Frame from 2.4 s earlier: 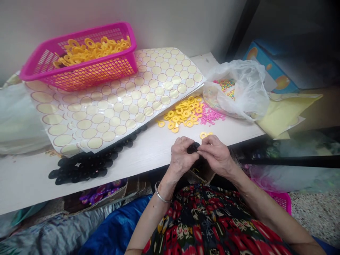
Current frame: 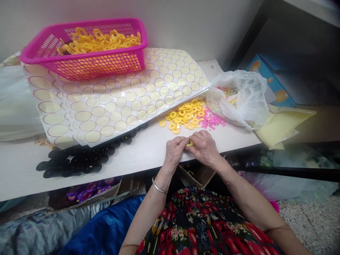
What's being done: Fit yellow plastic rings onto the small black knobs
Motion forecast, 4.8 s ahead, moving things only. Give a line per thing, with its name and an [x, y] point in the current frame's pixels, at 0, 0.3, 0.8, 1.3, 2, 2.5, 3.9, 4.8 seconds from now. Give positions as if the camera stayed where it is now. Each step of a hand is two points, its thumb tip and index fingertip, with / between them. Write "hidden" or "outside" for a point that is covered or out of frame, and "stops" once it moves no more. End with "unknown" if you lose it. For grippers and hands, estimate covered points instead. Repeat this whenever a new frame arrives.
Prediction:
small black knob: [189, 145] [190, 144] [188, 143] [187, 145] [206, 170] [199, 171] hidden hidden
yellow plastic ring: [190, 143] [192, 142] [189, 143] [189, 143] [210, 170] [206, 174] hidden hidden
small black knob: hidden hidden hidden hidden hidden hidden [125, 141] [165, 141]
left hand: [188, 140]/[190, 141] [188, 140]/[190, 140] [188, 139]/[188, 140] [194, 149]/[191, 140] [208, 171]/[209, 167] [196, 170]/[199, 162] [129, 143]/[125, 142] [167, 144]/[165, 139]
right hand: [188, 146]/[189, 145] [187, 144]/[187, 142] [188, 136]/[186, 141] [191, 136]/[188, 142] [205, 177]/[199, 159] [201, 180]/[194, 167] [209, 130]/[208, 133] [178, 122]/[180, 123]

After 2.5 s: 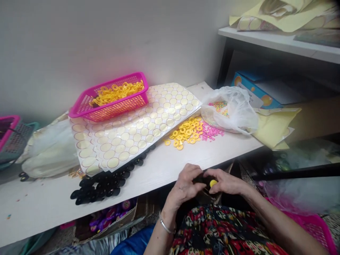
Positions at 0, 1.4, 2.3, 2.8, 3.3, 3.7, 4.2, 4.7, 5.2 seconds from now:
small black knob: hidden [140, 162] [172, 158] [196, 154] stops
left hand: [203, 181]/[205, 173] [143, 163]/[140, 163] [175, 160]/[173, 155] [200, 157]/[197, 152] [200, 158]/[197, 152] [201, 158]/[198, 153] [201, 158]/[198, 153] [201, 156]/[199, 155] [199, 158]/[199, 153]
right hand: [212, 191]/[203, 179] [211, 141]/[210, 144] [181, 139]/[184, 140] [207, 140]/[207, 142] [206, 144]/[204, 146] [207, 142]/[206, 144] [208, 143]/[207, 144] [199, 152]/[199, 155] [199, 152]/[198, 155]

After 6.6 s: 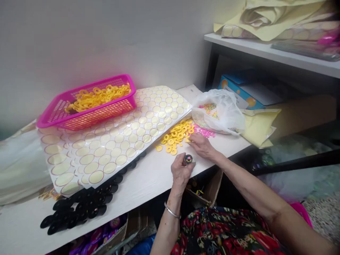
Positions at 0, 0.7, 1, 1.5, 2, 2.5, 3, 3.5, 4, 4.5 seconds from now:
small black knob: [188, 159] [189, 159] [190, 159] [190, 159] [191, 160] [191, 162] [190, 161] [192, 161] [194, 171] [207, 192]
yellow plastic ring: [188, 140] [193, 166] [190, 158] [190, 159] [192, 158] [191, 162] [191, 158] [192, 159] [194, 169] [208, 189]
left hand: [194, 163]/[187, 153] [192, 164]/[192, 165] [184, 158]/[184, 159] [187, 155]/[190, 159] [187, 155]/[191, 159] [188, 155]/[190, 160] [188, 155]/[191, 160] [192, 154]/[190, 161] [199, 176]/[196, 167] [210, 190]/[211, 184]
right hand: [190, 143]/[190, 146] [193, 170]/[190, 168] [189, 163]/[190, 159] [189, 161]/[189, 161] [191, 154]/[188, 157] [189, 154]/[187, 158] [186, 163]/[187, 161] [187, 164]/[189, 161] [195, 179]/[193, 169] [208, 204]/[197, 178]

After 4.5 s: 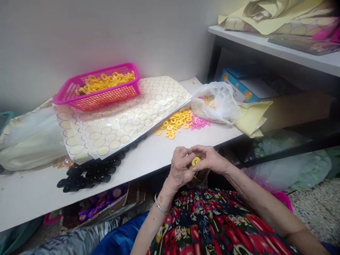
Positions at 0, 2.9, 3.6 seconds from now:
left hand: [197, 163]/[199, 158] [126, 172]/[123, 159] [112, 144]/[114, 144]
right hand: [194, 171]/[188, 153] [195, 177]/[188, 176] [146, 149]/[144, 149]

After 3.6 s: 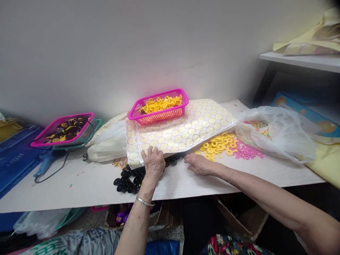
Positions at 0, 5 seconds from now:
bunch of black knobs: [173, 159] [187, 157]
left hand: [161, 156]/[162, 155] [190, 165]/[188, 161]
right hand: [190, 168]/[186, 167] [193, 160]/[188, 156]

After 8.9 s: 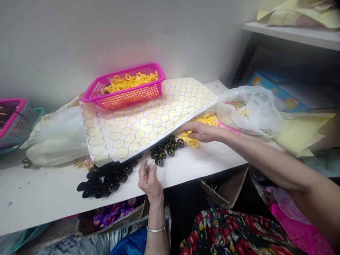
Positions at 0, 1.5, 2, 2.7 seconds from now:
small black knob: [180, 143] [184, 140] [183, 140] [203, 155]
left hand: [153, 165]/[146, 161] [183, 145]/[180, 141] [184, 144]/[181, 142] [205, 158]/[202, 153]
right hand: [189, 136]/[183, 136] [235, 140]/[232, 139] [216, 144]/[212, 143] [209, 150]/[211, 149]

